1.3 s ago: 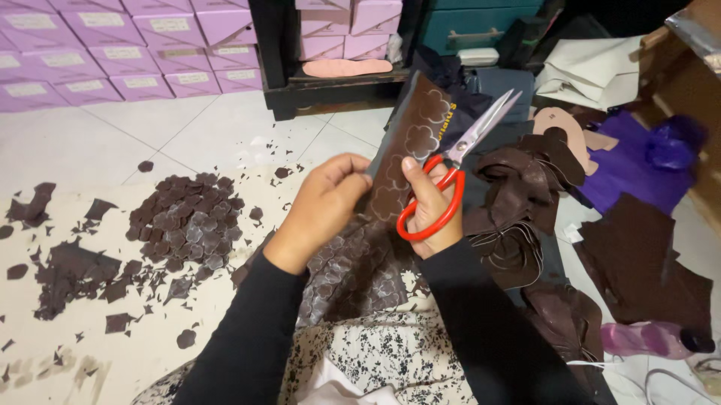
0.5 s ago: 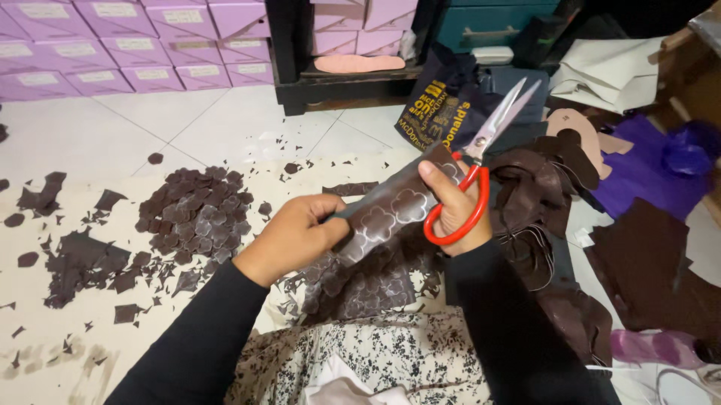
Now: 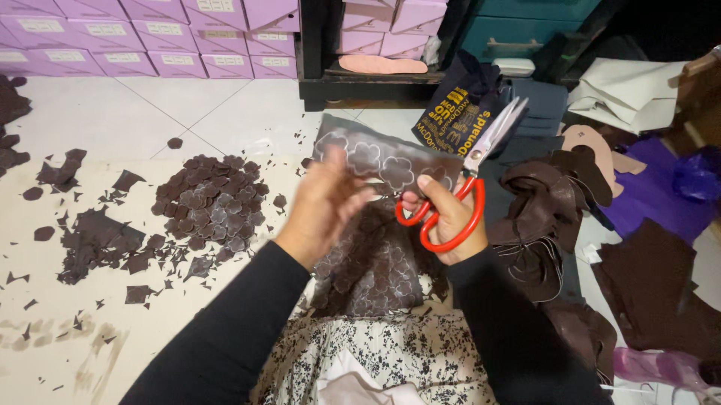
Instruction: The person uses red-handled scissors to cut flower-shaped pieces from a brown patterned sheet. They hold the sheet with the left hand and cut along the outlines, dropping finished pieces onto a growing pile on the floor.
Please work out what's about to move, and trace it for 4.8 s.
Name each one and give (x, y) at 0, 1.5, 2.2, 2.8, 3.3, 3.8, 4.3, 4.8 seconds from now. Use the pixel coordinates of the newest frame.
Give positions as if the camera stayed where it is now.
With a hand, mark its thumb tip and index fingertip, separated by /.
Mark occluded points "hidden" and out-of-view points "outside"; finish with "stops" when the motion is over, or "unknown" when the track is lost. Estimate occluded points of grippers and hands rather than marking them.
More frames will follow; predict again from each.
red-handled scissors: (467, 174) (385, 222) (392, 225) (387, 232) (384, 238) (385, 239) (393, 243) (396, 243)
brown strip with flower outlines: (385, 161) (302, 127) (292, 127) (300, 134) (291, 140) (283, 134) stops
left hand: (343, 151)/(349, 157) (343, 164)/(340, 157) (339, 162)/(336, 153) (341, 165)/(336, 158) (336, 164)/(331, 160) (332, 161)/(327, 152) (343, 167)/(337, 155) (343, 170)/(336, 159)
right hand: (424, 180)/(425, 173) (362, 235)/(378, 241) (369, 236)/(382, 246) (359, 252)/(377, 254) (364, 245)/(379, 266) (368, 244)/(385, 275) (374, 255)/(386, 276) (377, 254)/(390, 275)

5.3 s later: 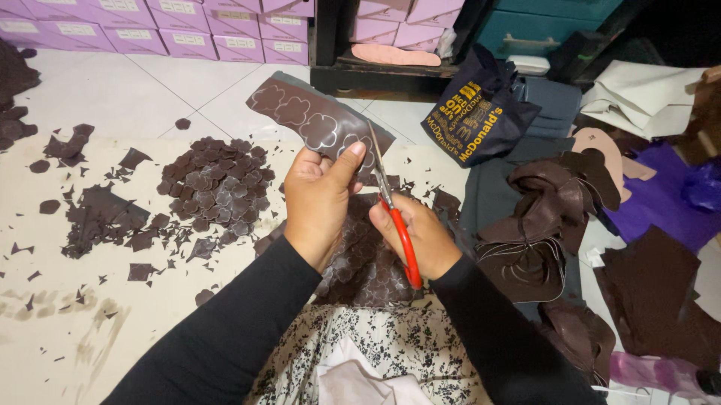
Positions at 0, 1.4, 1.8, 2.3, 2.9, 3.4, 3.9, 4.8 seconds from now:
red-handled scissors: (389, 202) (395, 201) (398, 195) (396, 198) (392, 196) (387, 195) (384, 196) (378, 193)
brown strip with flower outlines: (320, 121) (320, 114) (312, 103) (325, 115) (304, 110) (309, 112) (307, 116) (286, 118)
left hand: (357, 146)/(353, 139) (360, 147)/(355, 136) (359, 150)/(354, 139) (363, 156)/(360, 148) (349, 143)/(340, 132) (352, 146)/(345, 136) (350, 150)/(344, 139) (333, 140)/(323, 124)
right hand: (375, 210)/(380, 223) (379, 204)/(396, 225) (382, 206)/(389, 207) (383, 207)/(393, 219) (384, 204)/(379, 218) (378, 204)/(379, 220) (376, 209)/(378, 224) (382, 207)/(372, 214)

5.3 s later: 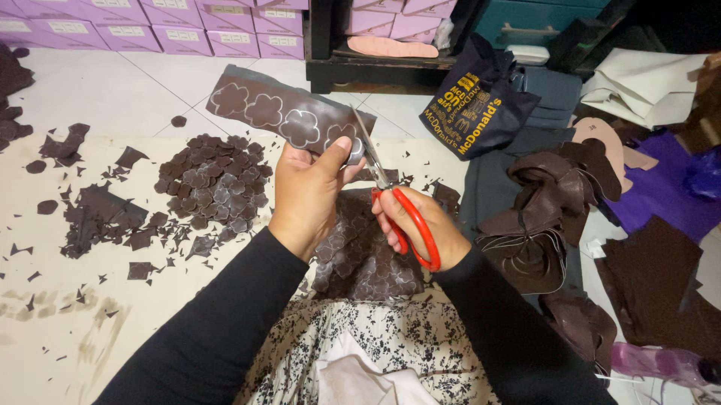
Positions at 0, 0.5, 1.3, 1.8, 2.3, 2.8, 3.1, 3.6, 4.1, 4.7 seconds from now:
red-handled scissors: (385, 187) (386, 193) (389, 193) (385, 194) (386, 193) (387, 194) (390, 196) (383, 195) (385, 186) (403, 161)
brown strip with flower outlines: (291, 113) (291, 106) (296, 108) (302, 118) (297, 112) (301, 101) (302, 94) (315, 89) (324, 85) (362, 61)
left hand: (344, 142)/(332, 125) (346, 144)/(337, 128) (349, 144)/(344, 129) (350, 142)/(341, 133) (346, 141)/(336, 127) (344, 142)/(343, 129) (345, 147)/(345, 132) (349, 144)/(345, 129) (350, 140)/(347, 120) (376, 106)/(379, 89)
right hand: (386, 195)/(376, 214) (378, 204)/(393, 225) (384, 204)/(393, 230) (378, 202)/(379, 229) (382, 200)/(387, 233) (383, 204)/(393, 235) (384, 205)/(396, 232) (376, 206)/(384, 226) (378, 194)/(388, 223) (399, 168)/(398, 199)

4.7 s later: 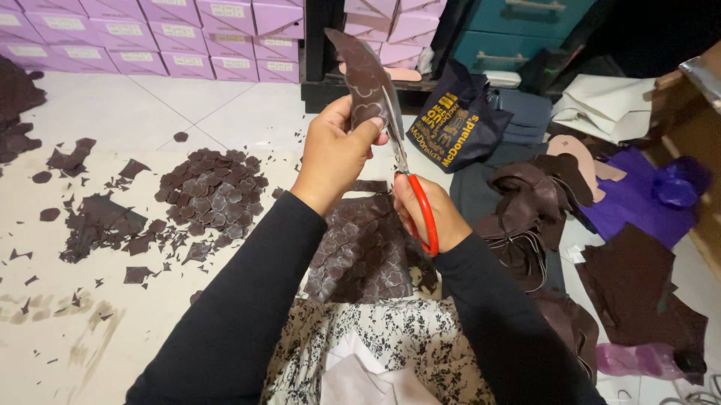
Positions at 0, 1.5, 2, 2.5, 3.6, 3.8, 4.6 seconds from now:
red-handled scissors: (404, 171) (395, 180) (387, 178) (382, 173) (378, 173) (382, 166) (384, 167)
brown strip with flower outlines: (366, 81) (370, 123) (357, 126) (346, 110) (340, 103) (343, 100) (349, 98)
left hand: (380, 120)/(381, 105) (368, 137)/(358, 115) (357, 133)/(348, 116) (347, 125)/(340, 117) (334, 114)/(333, 112) (342, 124)/(340, 120) (351, 132)/(347, 125)
right hand: (401, 177)/(400, 208) (389, 190)/(399, 211) (382, 186)/(397, 212) (384, 178)/(382, 206) (377, 182)/(379, 206) (385, 171)/(379, 201) (386, 174)/(382, 204)

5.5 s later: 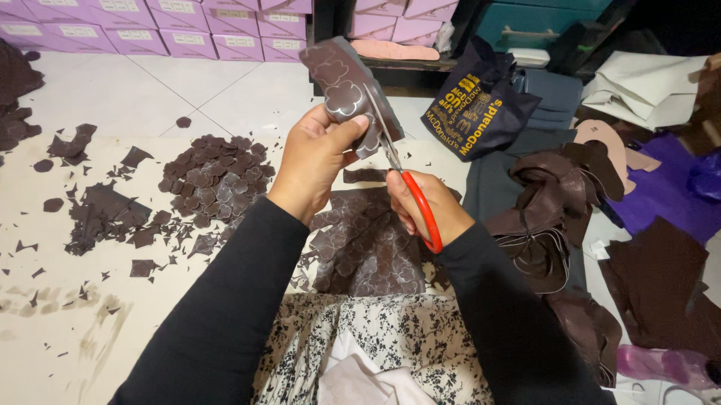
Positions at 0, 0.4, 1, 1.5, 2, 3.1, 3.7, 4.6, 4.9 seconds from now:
red-handled scissors: (398, 168) (397, 169) (399, 162) (397, 167) (394, 166) (392, 166) (390, 168) (386, 169) (382, 169)
brown strip with flower outlines: (350, 92) (348, 86) (372, 76) (376, 86) (372, 87) (367, 119) (362, 122) (363, 120) (374, 111)
left hand: (361, 120)/(362, 110) (357, 123)/(354, 112) (366, 126)/(365, 124) (365, 126)/(365, 132) (356, 119)/(359, 123) (363, 123)/(369, 128) (353, 122)/(361, 126) (341, 105)/(353, 114) (338, 107)/(350, 114)
right hand: (393, 173)/(401, 204) (391, 177)/(402, 207) (391, 171)/(399, 199) (388, 176)/(396, 200) (387, 174)/(399, 202) (386, 173)/(393, 201) (383, 175)/(397, 205) (380, 179)/(387, 207) (376, 179)/(385, 210)

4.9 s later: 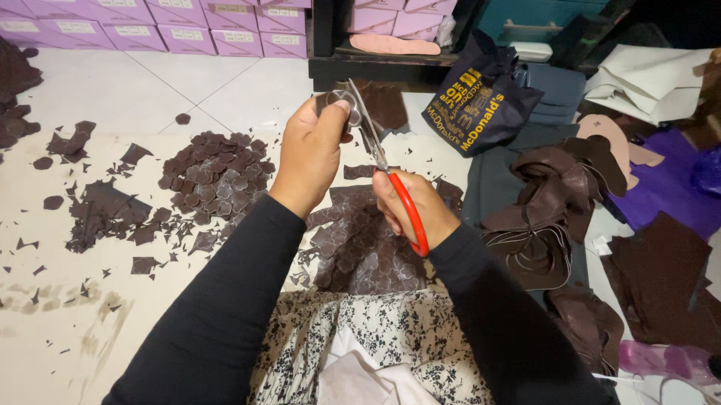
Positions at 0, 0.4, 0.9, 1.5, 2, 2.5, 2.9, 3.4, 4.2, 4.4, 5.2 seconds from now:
red-handled scissors: (384, 166) (382, 168) (378, 166) (377, 169) (377, 169) (433, 140) (446, 135) (455, 142) (403, 154) (390, 158) (386, 161)
brown strip with flower outlines: (376, 109) (384, 108) (383, 101) (362, 121) (360, 128) (406, 151) (377, 159) (359, 167) (349, 170) (354, 160) (358, 159)
brown flower-shaped cutout: hidden hidden hidden hidden hidden (366, 153) (394, 143) (405, 139) (367, 114) (361, 108) (356, 100)
left hand: (341, 105)/(353, 112) (342, 106)/(354, 114) (341, 100)/(356, 95) (330, 104)/(355, 94) (324, 108)/(349, 109) (371, 155)/(377, 157) (382, 169)/(372, 145) (354, 130)/(355, 128) (366, 119)/(370, 130) (362, 113)/(366, 124) (358, 105)/(364, 119)
right hand: (378, 176)/(387, 206) (378, 178)/(382, 206) (369, 172)/(378, 204) (376, 176)/(379, 211) (371, 177)/(385, 211) (399, 154)/(396, 163) (411, 150)/(410, 147) (418, 147)/(414, 147) (383, 169)/(382, 184) (373, 172)/(375, 194) (370, 177)/(373, 197)

